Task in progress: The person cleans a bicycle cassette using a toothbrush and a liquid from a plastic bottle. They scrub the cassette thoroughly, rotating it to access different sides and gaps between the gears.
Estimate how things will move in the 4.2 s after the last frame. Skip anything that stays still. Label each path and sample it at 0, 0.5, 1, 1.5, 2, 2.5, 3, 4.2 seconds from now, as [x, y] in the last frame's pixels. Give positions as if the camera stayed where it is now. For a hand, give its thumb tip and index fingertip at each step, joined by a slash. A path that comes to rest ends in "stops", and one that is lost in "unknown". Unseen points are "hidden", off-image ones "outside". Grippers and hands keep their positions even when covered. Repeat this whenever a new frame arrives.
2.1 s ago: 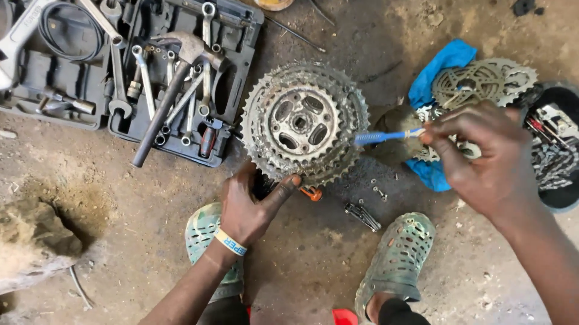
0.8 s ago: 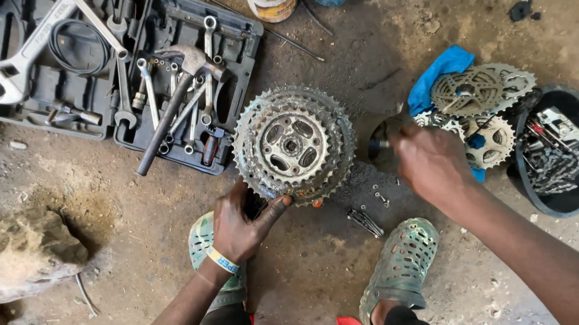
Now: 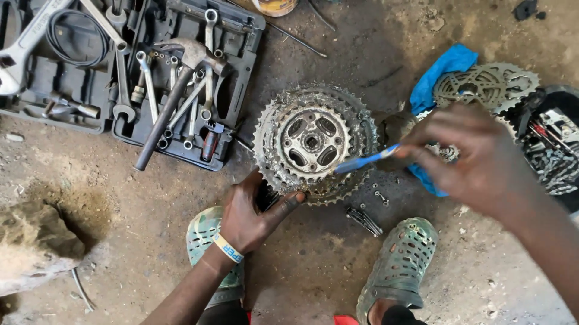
metal bicycle sprocket set: [314, 144] [318, 148] [322, 138] [319, 145] [302, 134] [303, 136] [326, 147] [337, 157]
blue and white toothbrush: [391, 151] [392, 146] [371, 168] [420, 132] [400, 147] [418, 136] [375, 126] [382, 129]
left hand: [301, 195]/[266, 199] [301, 198]/[280, 183] [309, 191]/[279, 173] [306, 196]/[274, 176] [298, 187]/[259, 188] [298, 189]/[263, 184] [314, 201]/[281, 177] [315, 209]/[283, 186]
right hand: [406, 153]/[405, 154] [401, 150]/[400, 148] [382, 165]/[383, 173] [436, 135]/[438, 134] [427, 156]/[411, 154] [433, 137]/[428, 135] [387, 126]/[394, 133] [398, 125]/[398, 132]

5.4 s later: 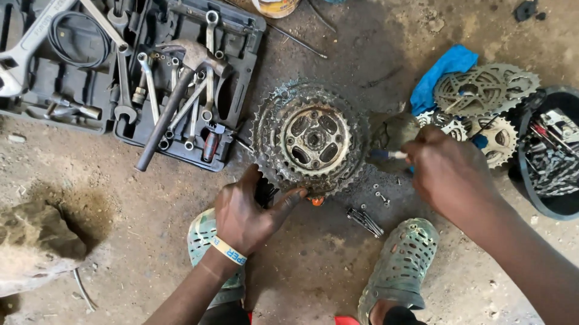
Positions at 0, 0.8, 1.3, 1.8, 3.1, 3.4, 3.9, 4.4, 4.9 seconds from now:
metal bicycle sprocket set: [311, 140] [304, 138] [325, 145] [317, 142] [338, 151] [340, 146] [307, 124] [313, 127] [313, 125]
blue and white toothbrush: [401, 155] [445, 147] [390, 149] [394, 141] [410, 138] [375, 160] [448, 157] [398, 145] [440, 136]
left hand: [304, 191]/[263, 188] [296, 191]/[258, 176] [312, 200]/[280, 178] [306, 197]/[272, 179] [327, 204]/[293, 178] [330, 203]/[292, 189] [307, 180]/[267, 186] [312, 185]/[271, 188] [310, 183]/[275, 173]
right hand: [438, 169]/[406, 160] [450, 148]/[461, 146] [405, 157]/[406, 156] [411, 152]/[406, 153] [421, 144]/[422, 143] [387, 167]/[385, 176] [457, 161]/[469, 161] [431, 158]/[409, 140] [456, 148]/[457, 137]

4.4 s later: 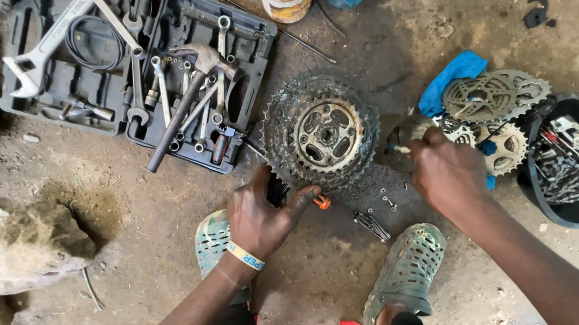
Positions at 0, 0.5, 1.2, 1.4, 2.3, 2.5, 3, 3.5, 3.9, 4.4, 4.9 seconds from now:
metal bicycle sprocket set: [321, 131] [321, 129] [340, 135] [337, 133] [349, 131] [351, 143] [347, 147] [341, 139] [342, 134] [338, 150] [310, 130]
blue and white toothbrush: [405, 150] [449, 141] [399, 143] [385, 155] [389, 133] [414, 122] [402, 141] [376, 175] [394, 154] [407, 186] [463, 159]
left hand: [320, 189]/[279, 190] [319, 186]/[283, 176] [333, 193]/[283, 200] [332, 191]/[286, 196] [333, 194]/[284, 189] [330, 201]/[286, 174] [324, 202]/[282, 182] [327, 197]/[284, 165] [331, 194]/[288, 189] [333, 214]/[292, 213] [311, 195]/[267, 203]
right hand: [438, 163]/[416, 145] [465, 154]/[466, 143] [406, 157]/[407, 152] [400, 166]/[395, 164] [409, 138]/[407, 141] [438, 129]/[432, 131] [428, 143]/[421, 147] [386, 193]/[381, 197] [408, 170]/[401, 171] [416, 201]/[415, 204] [480, 173]/[483, 167]

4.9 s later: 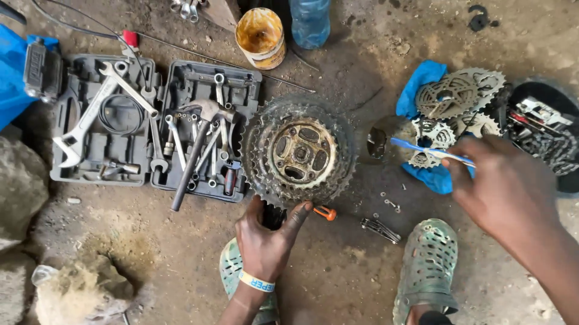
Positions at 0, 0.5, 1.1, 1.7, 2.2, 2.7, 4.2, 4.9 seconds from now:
metal bicycle sprocket set: [299, 152] [294, 139] [334, 150] [459, 218] [430, 105] [387, 108] outside outside
blue and white toothbrush: [435, 153] [389, 145] [500, 188] [524, 291] [539, 217] [444, 194] [565, 219] hidden
left hand: [310, 205]/[275, 219] [306, 192]/[276, 205] [328, 249]/[272, 226] outside/[257, 270] outside/[261, 229] [409, 319]/[265, 214] [462, 257]/[281, 172] [439, 253]/[264, 163]
right hand: [451, 162]/[454, 156] [406, 153]/[407, 167] [532, 211]/[513, 187] [554, 293]/[551, 308] outside [470, 207]/[462, 211] outside unknown

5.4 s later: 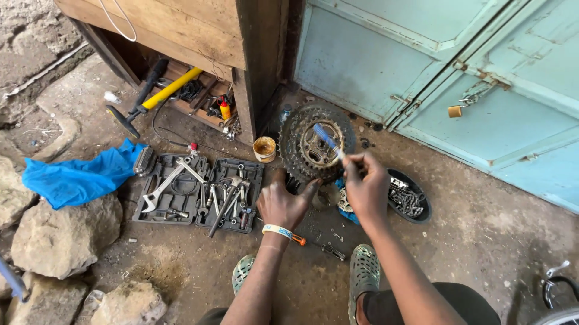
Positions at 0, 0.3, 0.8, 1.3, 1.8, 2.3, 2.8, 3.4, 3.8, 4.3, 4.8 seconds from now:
metal bicycle sprocket set: [317, 144] [316, 144] [321, 146] [326, 154] [331, 157] [326, 155] [324, 149] [323, 148] [321, 142] [317, 137] [324, 158]
blue and white toothbrush: [340, 153] [349, 144] [360, 132] [362, 153] [363, 164] [362, 181] [364, 175] [353, 174] [339, 165] [345, 161] [367, 180]
left hand: [316, 180]/[287, 176] [318, 183]/[288, 177] [324, 185]/[294, 179] [326, 190]/[293, 183] [329, 192]/[299, 187] [330, 191]/[298, 181] [325, 185]/[297, 181] [326, 181]/[298, 175] [330, 171]/[290, 164] [327, 167]/[292, 165] [326, 184]/[303, 180]
right hand: [346, 163]/[344, 165] [356, 153]/[356, 153] [367, 138]/[370, 139] [366, 161]/[367, 161] [367, 173]/[368, 175] [364, 189]/[362, 190] [371, 185]/[371, 186] [358, 181]/[356, 179] [342, 170]/[343, 177] [348, 171]/[348, 176] [368, 182]/[371, 182]

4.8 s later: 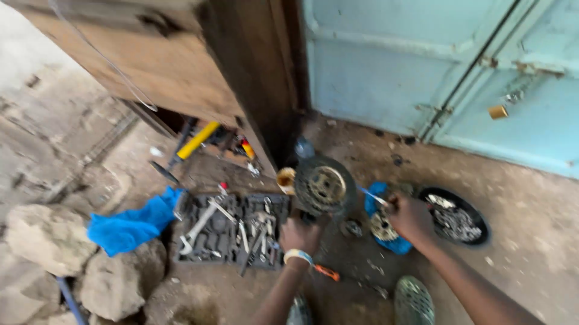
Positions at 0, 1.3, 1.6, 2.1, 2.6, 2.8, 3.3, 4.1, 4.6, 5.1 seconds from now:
metal bicycle sprocket set: [325, 186] [319, 218] [318, 219] [318, 222] [322, 222] [319, 223] [313, 221] [309, 223] [313, 228] [311, 235]
blue and white toothbrush: [384, 202] [372, 221] [356, 242] [351, 243] [342, 247] [356, 247] [346, 250] [383, 233] [365, 233] [365, 231]
left hand: [327, 214]/[307, 211] [323, 243]/[306, 254] [324, 244]/[307, 256] [323, 245]/[306, 258] [326, 244]/[313, 249] [325, 246]/[309, 257] [318, 245]/[306, 252] [316, 246]/[302, 245] [318, 251]/[305, 253] [314, 257]/[301, 261]
right hand: [384, 205]/[389, 203] [374, 220]/[379, 221] [367, 247]/[361, 241] [362, 245]/[358, 244] [350, 249]/[346, 248] [365, 249]/[362, 249] [356, 253]/[351, 250] [389, 232]/[393, 231] [381, 228]/[371, 226] [370, 230]/[370, 230]

